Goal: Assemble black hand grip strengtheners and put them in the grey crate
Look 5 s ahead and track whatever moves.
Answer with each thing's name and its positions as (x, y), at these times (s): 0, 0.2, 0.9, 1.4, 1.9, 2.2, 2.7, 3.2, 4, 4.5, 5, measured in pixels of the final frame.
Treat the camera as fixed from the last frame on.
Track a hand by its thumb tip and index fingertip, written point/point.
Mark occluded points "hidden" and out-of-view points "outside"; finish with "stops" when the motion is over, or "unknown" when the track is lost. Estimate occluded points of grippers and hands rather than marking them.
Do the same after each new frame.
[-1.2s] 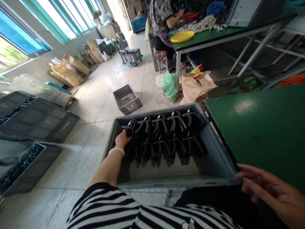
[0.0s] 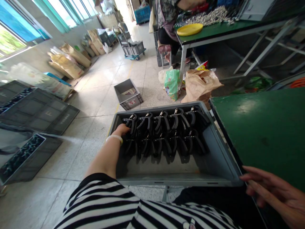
left hand: (131, 130)/(130, 130) (131, 130)/(128, 128) (130, 136)/(124, 133) (132, 135)/(127, 133) (133, 134)/(128, 132) (133, 132)/(130, 132) (123, 131)/(120, 126) (126, 128)/(124, 129) outside unknown

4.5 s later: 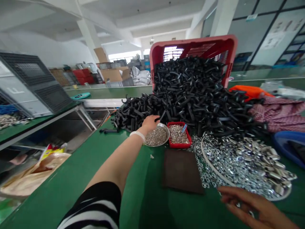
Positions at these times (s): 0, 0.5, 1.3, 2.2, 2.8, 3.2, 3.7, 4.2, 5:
black plastic grip handle: hidden hidden hidden (178, 157) (197, 158) (199, 158) (205, 164) (203, 161) (195, 169)
left hand: (160, 122)/(159, 118) (175, 122)/(174, 121) (178, 110)/(175, 109) (177, 158)/(179, 152) (199, 162)/(199, 160) (199, 162)/(198, 161) (201, 165)/(202, 163) (202, 165)/(201, 162) (205, 163)/(202, 162)

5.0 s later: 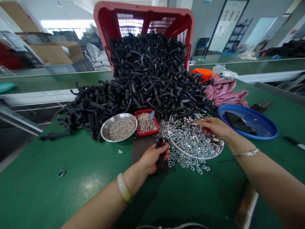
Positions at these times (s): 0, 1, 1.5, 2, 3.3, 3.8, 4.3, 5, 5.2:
black plastic grip handle: (160, 153) (155, 145) (154, 147) (159, 164) (149, 162) (151, 162) (151, 164) (151, 162) (152, 162)
small steel spring: (195, 125) (164, 141) (163, 144) (160, 144) (146, 145) (151, 145) stops
small metal ring: hidden hidden hidden hidden hidden hidden (163, 139) (157, 144) (154, 145)
left hand: (168, 146)/(166, 145) (165, 147)/(161, 146) (164, 149)/(159, 146) (164, 154)/(165, 152) (155, 150)/(153, 153) (156, 152)/(155, 151) (156, 154)/(156, 151) (150, 143)/(157, 150) (152, 143)/(158, 150)
right hand: (198, 122)/(204, 125) (165, 137)/(166, 139) (165, 137)/(166, 142) (162, 139)/(163, 135) (167, 146)/(166, 147) (170, 145)/(168, 144) (166, 141)/(164, 139) (157, 141)/(156, 142) (157, 143)/(155, 144)

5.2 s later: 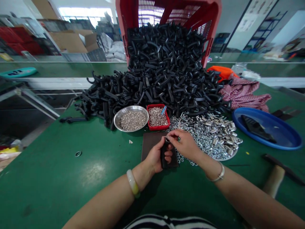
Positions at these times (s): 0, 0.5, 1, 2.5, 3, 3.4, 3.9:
black plastic grip handle: (163, 155) (165, 156) (161, 152) (161, 141) (160, 144) stops
small steel spring: (163, 139) (164, 138) (159, 136) (158, 131) (158, 135) (161, 136) (166, 136)
small metal ring: (167, 139) (167, 142) hidden (167, 138) (166, 141) (167, 142) (167, 148)
left hand: (164, 137)/(170, 145) (169, 138)/(171, 141) (164, 135)/(165, 140) (167, 135)/(162, 139) (167, 139)/(162, 142) (168, 139)/(162, 143) (171, 154)/(165, 145)
right hand: (170, 137)/(168, 138) (171, 143)/(172, 138) (179, 133)/(174, 132) (169, 137)/(172, 144) (169, 139)/(170, 150) (170, 138)/(170, 147) (168, 141)/(166, 140)

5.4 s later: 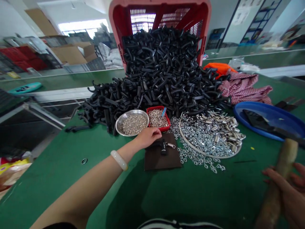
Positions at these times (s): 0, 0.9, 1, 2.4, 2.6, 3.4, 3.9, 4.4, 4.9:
black plastic grip handle: (159, 145) (163, 146) (161, 144) (158, 139) (167, 139) (166, 143) (157, 151) (163, 145) (167, 144)
black plastic grip handle: hidden hidden hidden hidden hidden (82, 113) (150, 125) (158, 127) (163, 131)
small steel spring: (171, 146) (171, 144) (170, 145) (166, 129) (168, 129) (174, 129) (166, 135) (173, 127) (171, 128)
wooden-handled hammer: (281, 173) (218, 153) (202, 155) hidden hidden hidden hidden hidden hidden
left hand: (161, 136)/(161, 137) (166, 143)/(164, 139) (166, 150)/(162, 137) (169, 148)/(157, 129) (174, 150)/(163, 130) (73, 110)/(83, 109) (144, 120)/(153, 127) (156, 116)/(160, 120) (162, 119)/(164, 128)
right hand: (269, 174)/(295, 163) (219, 171)/(224, 152) (208, 171)/(207, 153) unknown

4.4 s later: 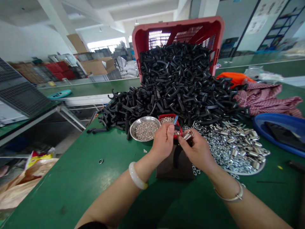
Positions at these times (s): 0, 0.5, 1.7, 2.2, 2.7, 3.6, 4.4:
black plastic grip handle: (177, 153) (180, 152) (178, 148) (171, 154) (171, 154) (176, 155) (176, 155)
black plastic grip handle: (173, 135) (176, 139) (179, 142) (174, 145) (174, 145) (180, 145) (180, 147)
small steel spring: (187, 135) (185, 137) (183, 149) (184, 152) stops
left hand: (172, 125)/(175, 128) (176, 127)/(177, 136) (184, 166)/(178, 138) (177, 139)/(173, 131) (172, 132)/(170, 131) (180, 146)/(177, 145) (181, 170)/(179, 144)
right hand: (179, 138)/(182, 139) (177, 137)/(179, 144) (182, 126)/(182, 131) (175, 127)/(174, 128) (181, 131)/(180, 129) (190, 150)/(188, 151) (193, 158)/(187, 147)

